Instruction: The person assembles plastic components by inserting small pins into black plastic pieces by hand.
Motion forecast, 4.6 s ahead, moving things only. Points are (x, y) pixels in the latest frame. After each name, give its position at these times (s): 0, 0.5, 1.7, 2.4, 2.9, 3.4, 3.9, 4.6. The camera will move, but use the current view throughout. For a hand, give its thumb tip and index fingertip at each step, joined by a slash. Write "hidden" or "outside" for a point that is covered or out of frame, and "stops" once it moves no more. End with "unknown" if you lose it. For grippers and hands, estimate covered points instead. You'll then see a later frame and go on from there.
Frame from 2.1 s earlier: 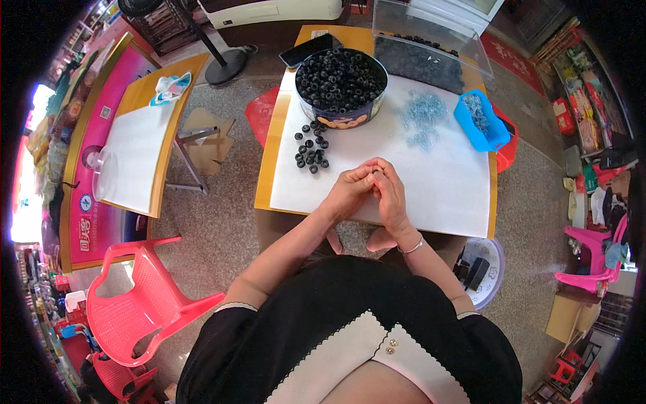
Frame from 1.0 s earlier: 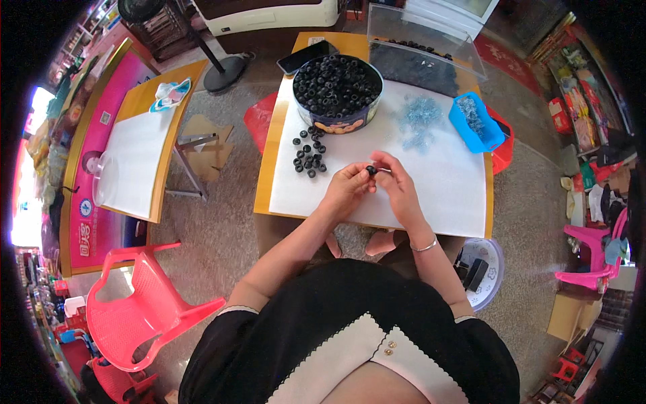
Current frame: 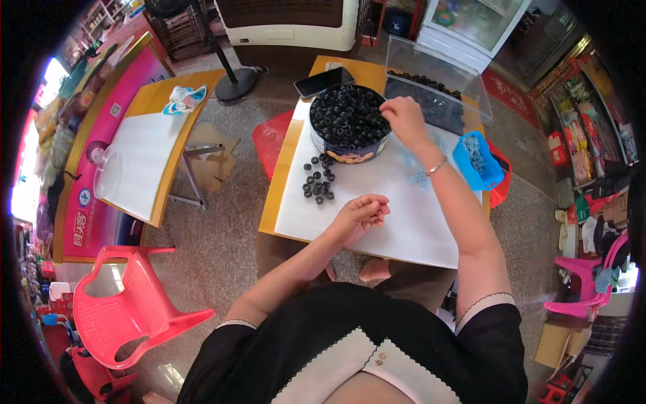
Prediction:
black plastic piece: hidden (379, 130) (380, 207) (378, 205) (376, 205) (382, 204) stops
right hand: (385, 112)/(383, 110) (378, 136)/(379, 129) (382, 215)/(383, 201) (386, 219)/(389, 208) (457, 201)/(459, 197) (403, 215)/(403, 208) (392, 215)/(394, 209) (362, 131)/(362, 133)

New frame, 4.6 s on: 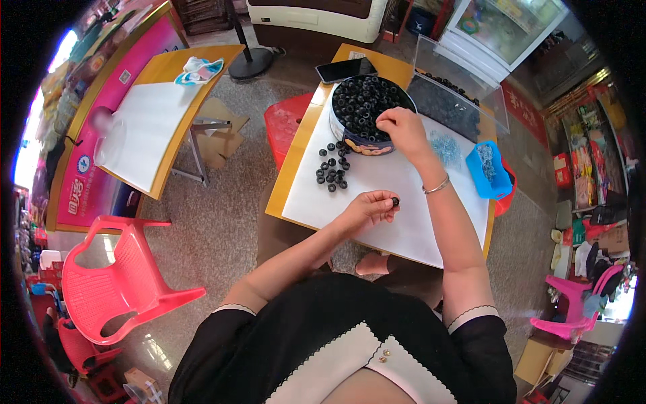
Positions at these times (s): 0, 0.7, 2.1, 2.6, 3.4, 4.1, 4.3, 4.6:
right hand: (381, 123)/(381, 124) (397, 119)/(396, 120) (403, 204)/(402, 195) (400, 208)/(400, 192) (397, 210)/(392, 195) (395, 202)/(392, 193) stops

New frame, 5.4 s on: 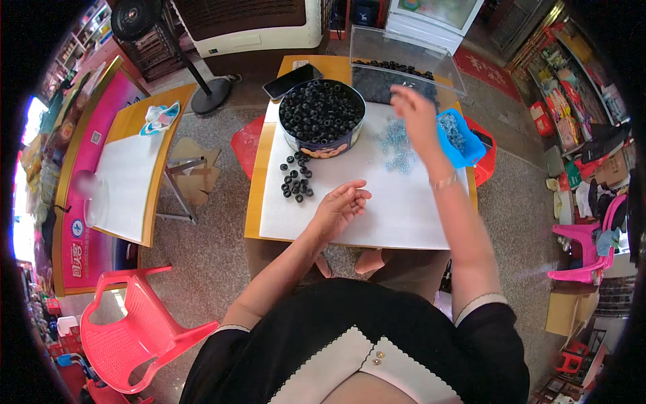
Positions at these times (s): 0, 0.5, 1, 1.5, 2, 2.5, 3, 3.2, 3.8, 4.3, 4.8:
black plastic piece: hidden hidden hidden (357, 148) (355, 188) (359, 194) stops
right hand: (396, 102)/(394, 90) (371, 98)/(369, 93) (344, 117)/(341, 116) (364, 151)/(356, 129) (361, 195)/(361, 167) (366, 199)/(361, 187) (435, 175)/(435, 166) (434, 176)/(438, 166) (440, 166)/(444, 160) (408, 175)/(405, 170) (366, 196)/(365, 190)

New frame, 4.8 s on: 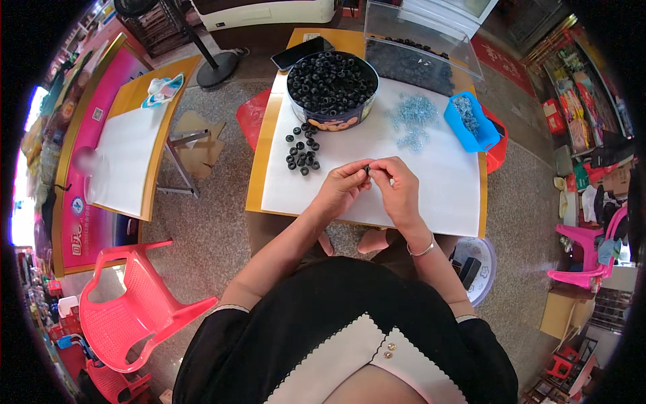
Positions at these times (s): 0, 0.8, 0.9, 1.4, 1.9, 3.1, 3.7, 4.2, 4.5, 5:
black plastic piece: (366, 169) (368, 170) (369, 169) (371, 169) (371, 169) (365, 165) (367, 169) (376, 179) stops
left hand: (364, 170)/(373, 162) (363, 172)/(371, 167) (364, 170)/(372, 165) (367, 171)/(373, 166) (367, 169)/(374, 166) (358, 164)/(367, 161) (362, 168)/(369, 163) (370, 178)/(378, 174) stops
right hand: (375, 172)/(374, 166) (381, 157)/(381, 153) (385, 131)/(386, 128) (352, 88)/(352, 91) (353, 89)/(353, 91) (377, 167)/(375, 161) (377, 173)/(375, 166) (381, 186)/(377, 171) (383, 182)/(382, 175) (385, 183)/(382, 176)

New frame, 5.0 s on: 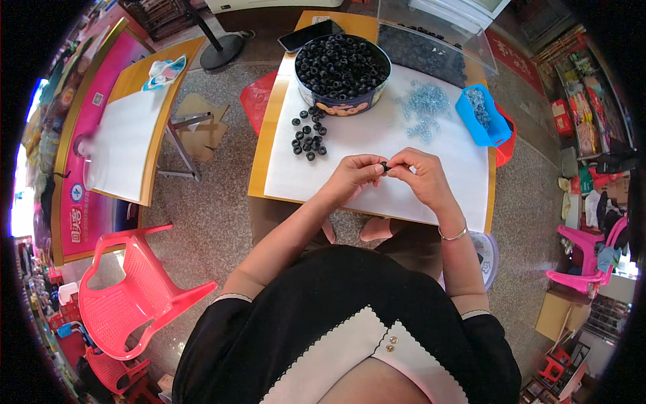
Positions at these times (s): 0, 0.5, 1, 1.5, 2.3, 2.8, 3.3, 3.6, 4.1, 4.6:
black plastic piece: hidden hidden hidden hidden hidden hidden (364, 88) (377, 148) (376, 156) (374, 155)
left hand: (381, 166)/(388, 165) (379, 168)/(386, 168) (378, 164)/(385, 169) (377, 161)/(384, 168) (374, 155)/(388, 157) (377, 157)/(389, 158) (372, 153)/(384, 153) (364, 146)/(376, 146) (367, 152)/(378, 155) (367, 152)/(375, 152)
right hand: (393, 173)/(391, 165) (389, 179)/(382, 163) (386, 174)/(381, 161) (386, 172)/(381, 159) (440, 27)/(440, 22) (349, 81)/(346, 72) (367, 96)/(363, 87) (382, 155)/(377, 146) (382, 163)/(378, 150) (404, 134)/(403, 128)

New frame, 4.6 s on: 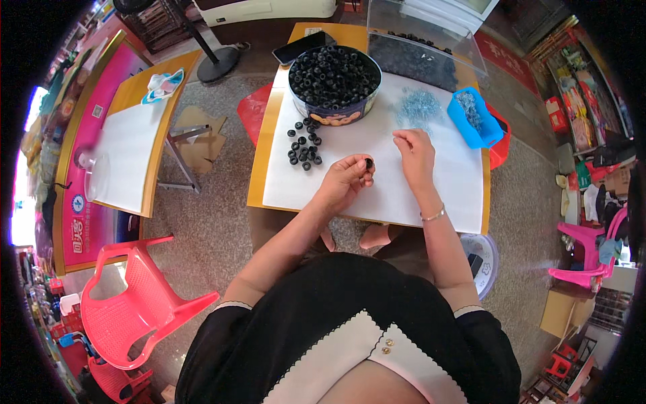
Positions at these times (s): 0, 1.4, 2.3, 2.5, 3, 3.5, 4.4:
small black plastic cap: hidden hidden hidden hidden (368, 96) (391, 160) (395, 163)
left hand: (362, 161)/(369, 160) (367, 165)/(375, 160) (373, 168)/(380, 165) (374, 167)/(381, 165) (370, 165)/(377, 162) (363, 160)/(371, 157) unknown
right hand: (397, 142)/(397, 136) (380, 166)/(379, 160) (354, 80)/(359, 82) (353, 77)/(358, 78) (372, 98)/(374, 97) (395, 165)/(400, 162) (400, 165)/(395, 157)

